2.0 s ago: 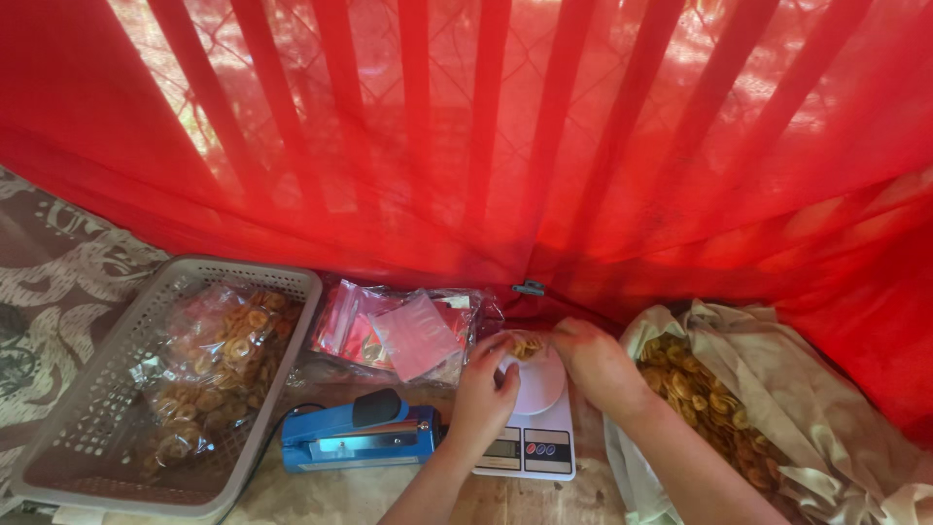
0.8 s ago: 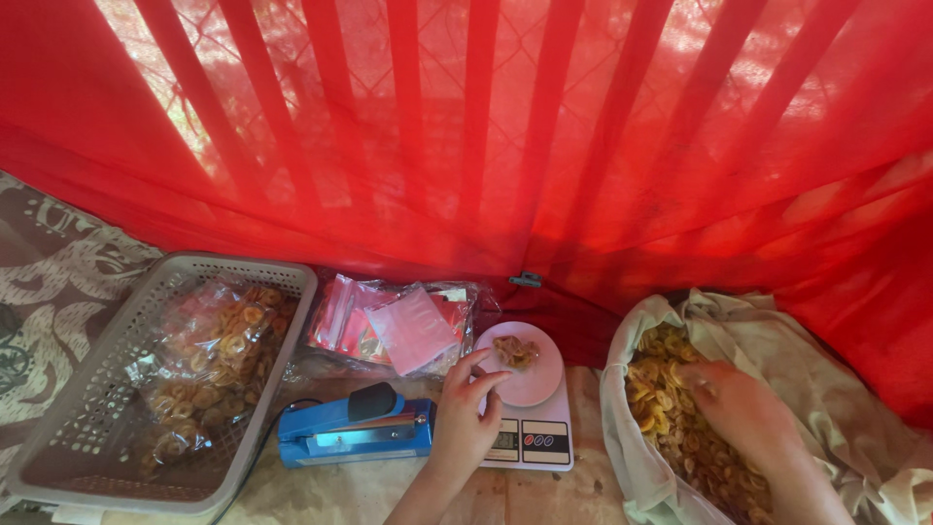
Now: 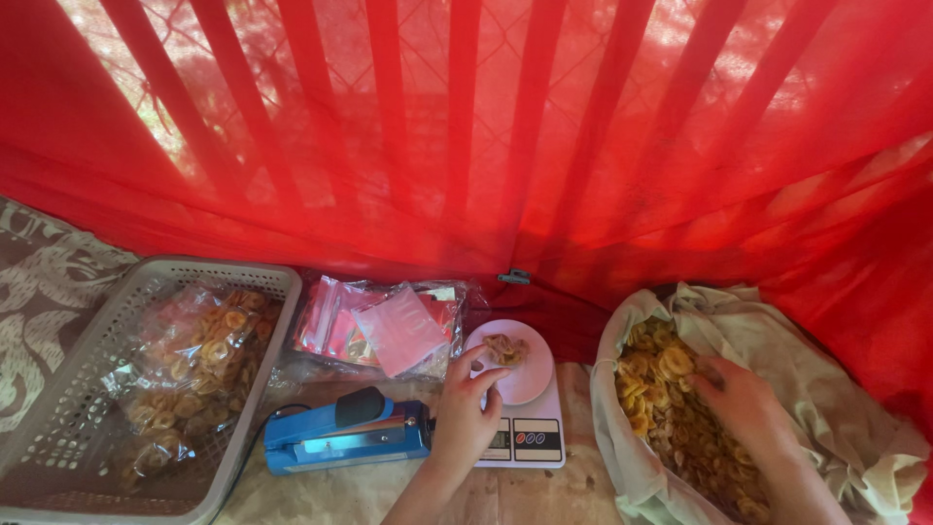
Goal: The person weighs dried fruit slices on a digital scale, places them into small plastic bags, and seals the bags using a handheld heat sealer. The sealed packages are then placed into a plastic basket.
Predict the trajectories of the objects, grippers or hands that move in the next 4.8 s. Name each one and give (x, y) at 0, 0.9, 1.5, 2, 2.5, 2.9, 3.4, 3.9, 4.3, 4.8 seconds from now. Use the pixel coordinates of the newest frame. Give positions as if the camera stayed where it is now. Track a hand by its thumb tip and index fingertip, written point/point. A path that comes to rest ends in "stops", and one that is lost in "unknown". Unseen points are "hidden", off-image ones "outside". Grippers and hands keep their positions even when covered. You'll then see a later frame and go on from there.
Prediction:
small clear bag of dried fruit slices: (504, 351) (504, 351) (504, 351) (504, 351) (516, 379) (534, 406) (524, 357) (507, 346) (494, 342) (506, 355)
left hand: (494, 394)/(505, 371) (481, 387)/(489, 368) (469, 391)/(482, 373) (483, 408)/(501, 389) (481, 386)/(490, 364) (513, 411)/(511, 399) (510, 335)/(503, 328) (480, 346)/(491, 343) (460, 346)/(473, 341) (465, 370)/(470, 357)
right hand: (695, 376)/(705, 361) (557, 436)/(554, 420) (667, 365)/(662, 339) (557, 417)/(529, 386) (548, 385)/(554, 373) (568, 401)/(565, 388) (543, 351)/(534, 342) (560, 329)/(531, 327) (531, 349)/(520, 346) (530, 338)/(512, 339)

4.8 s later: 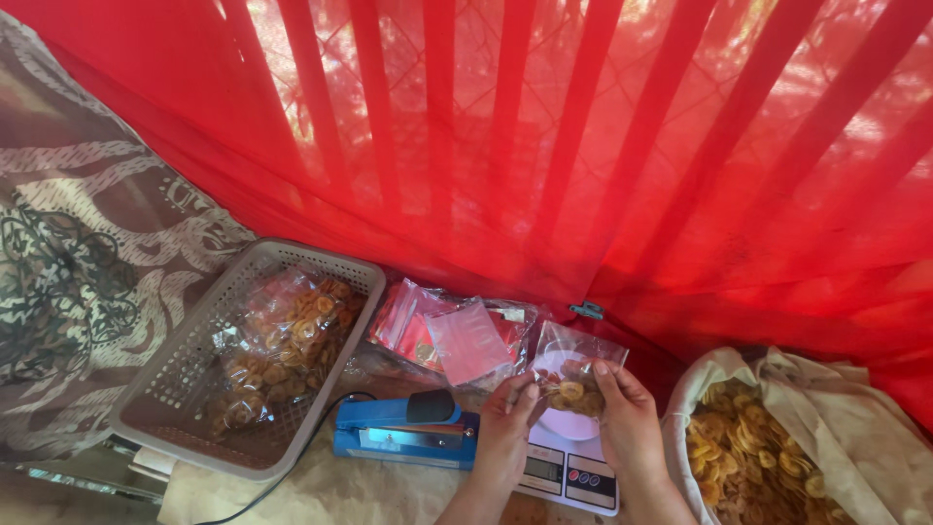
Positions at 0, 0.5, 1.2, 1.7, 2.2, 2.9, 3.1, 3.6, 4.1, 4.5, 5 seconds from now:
small clear bag of dried fruit slices: (576, 379) (563, 393) (543, 411) (564, 406) (394, 458) stops
left hand: (533, 387)/(539, 375) (528, 384)/(529, 368) (511, 398)/(519, 393) (481, 459)/(485, 444) (395, 469)/(380, 453) (407, 471)/(407, 440) (412, 462)/(393, 438) (400, 456)/(376, 435) (405, 453)/(369, 433) (411, 455)/(363, 435) (407, 458)/(363, 437)
right hand: (603, 367)/(584, 365) (589, 376)/(565, 377) (572, 381)/(557, 379) (576, 378)/(566, 370) (404, 442)/(392, 426) (434, 452)/(406, 450) (431, 451)/(398, 447) (433, 453)/(398, 449) (446, 476)/(418, 434) (448, 399)/(437, 368) (432, 443)/(416, 414)

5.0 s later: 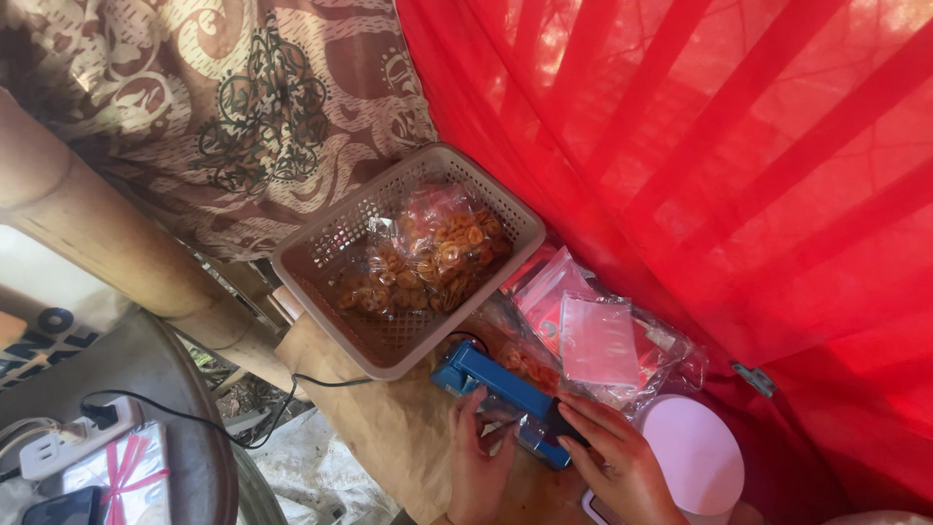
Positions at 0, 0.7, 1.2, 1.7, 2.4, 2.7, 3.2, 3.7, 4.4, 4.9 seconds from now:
small clear bag of dried fruit slices: (515, 430) (514, 423) (512, 419) (512, 420) (514, 424) (515, 424) (515, 425) (515, 427) (527, 418) (644, 464)
left hand: (514, 434)/(485, 390) (519, 426)/(503, 402) (519, 425)/(504, 399) (518, 420)/(504, 397) (521, 423)/(506, 400) (522, 421)/(506, 404) (523, 422)/(513, 405) (522, 419)/(516, 408) (532, 412)/(526, 404) (656, 451)/(658, 440)
right hand: (563, 445)/(561, 408) (569, 430)/(568, 402) (567, 425)/(568, 398) (558, 425)/(559, 391) (552, 431)/(551, 395) (557, 439)/(557, 404) (563, 431)/(564, 406) (566, 431)/(568, 408) (572, 418)/(581, 383) (635, 475)/(656, 424)

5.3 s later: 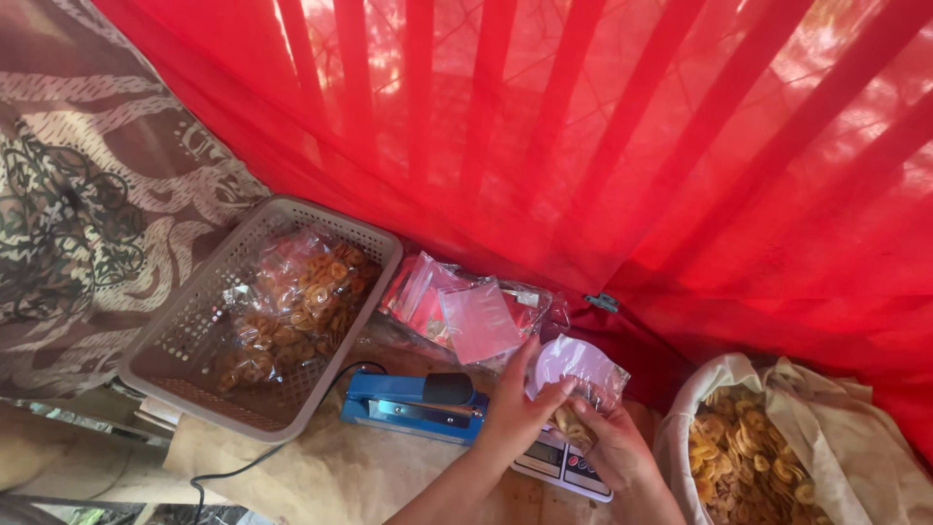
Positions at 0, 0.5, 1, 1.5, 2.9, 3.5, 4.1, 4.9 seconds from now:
small clear bag of dried fruit slices: (582, 394) (580, 399) (517, 328) (318, 252) (326, 236) stops
small clear plastic bag: hidden hidden hidden hidden (595, 391) (654, 415) (663, 413) (651, 387)
left hand: (565, 380)/(536, 337) (572, 386)/(580, 381) (488, 310)/(507, 304) (359, 250)/(325, 214) (597, 403)/(590, 401) (629, 410)/(632, 405) (654, 414)/(666, 405) (636, 387)/(647, 380)
right hand: (580, 401)/(566, 385) (585, 401)/(573, 385) (597, 391)/(583, 366) (515, 375)/(498, 344) (599, 395)/(612, 378) (740, 436)/(731, 415) (768, 437)/(762, 421) (772, 393)/(767, 381)

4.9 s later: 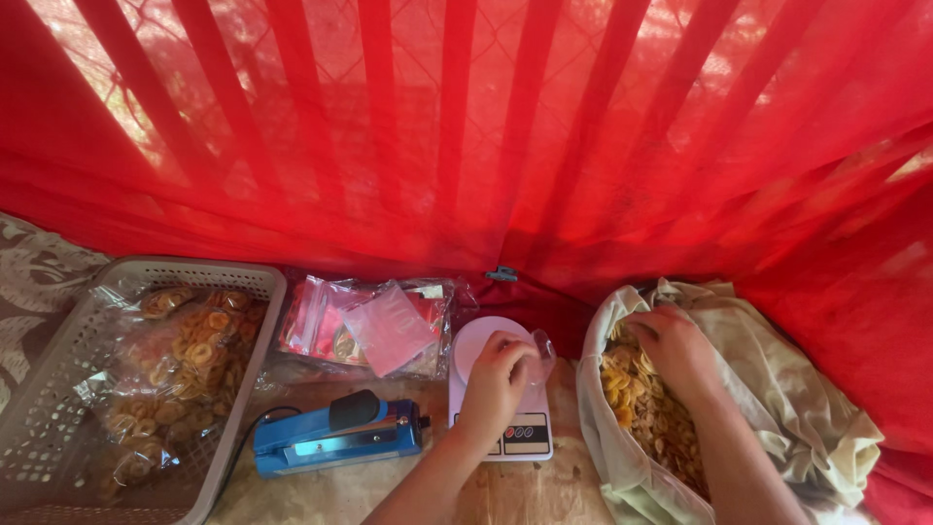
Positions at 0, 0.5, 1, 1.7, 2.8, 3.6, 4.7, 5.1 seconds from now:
small clear plastic bag: (536, 359) (543, 348) (539, 350) (531, 349) (513, 350) (498, 356) (491, 313) (501, 344)
left hand: (525, 363)/(532, 354) (530, 352)/(538, 337) (529, 357)/(538, 338) (526, 354)/(531, 332) (506, 355)/(516, 327) (483, 350)/(506, 328) (487, 340)/(502, 306) (493, 349)/(507, 320)
right hand: (634, 328)/(629, 319) (650, 337)/(646, 333) (656, 340)/(650, 340) (657, 335)/(642, 335) (531, 334)/(510, 316) (510, 356)/(510, 342) (644, 408)/(648, 402) (659, 409)/(660, 403)

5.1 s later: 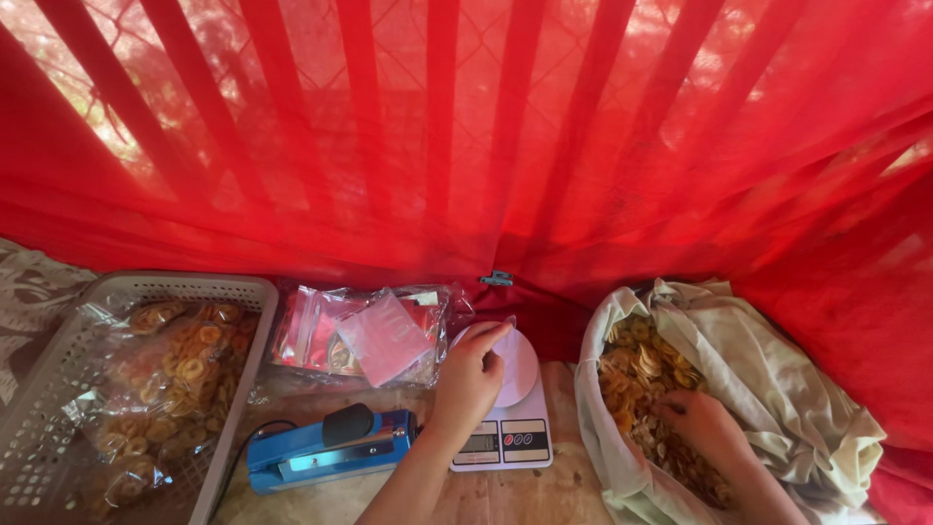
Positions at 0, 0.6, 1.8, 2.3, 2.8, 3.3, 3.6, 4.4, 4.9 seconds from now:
small clear plastic bag: (503, 347) (519, 364) (509, 355) (505, 357) (526, 363) (532, 371) (525, 361) (552, 373) (541, 367)
left hand: (495, 352)/(509, 323) (510, 374)/(524, 341) (502, 362)/(518, 331) (494, 362)/(511, 330) (517, 371)/(534, 342) (529, 379)/(543, 348) (513, 369)/(530, 337) (537, 380)/(555, 348) (530, 375)/(544, 342)
right hand: (661, 411)/(662, 404) (662, 386)/(662, 374) (638, 439)/(663, 402) (674, 384)/(669, 373) (636, 390)/(641, 387) (560, 383)/(546, 368) (643, 346)/(637, 332) (602, 380)/(597, 357) (667, 380)/(671, 371)

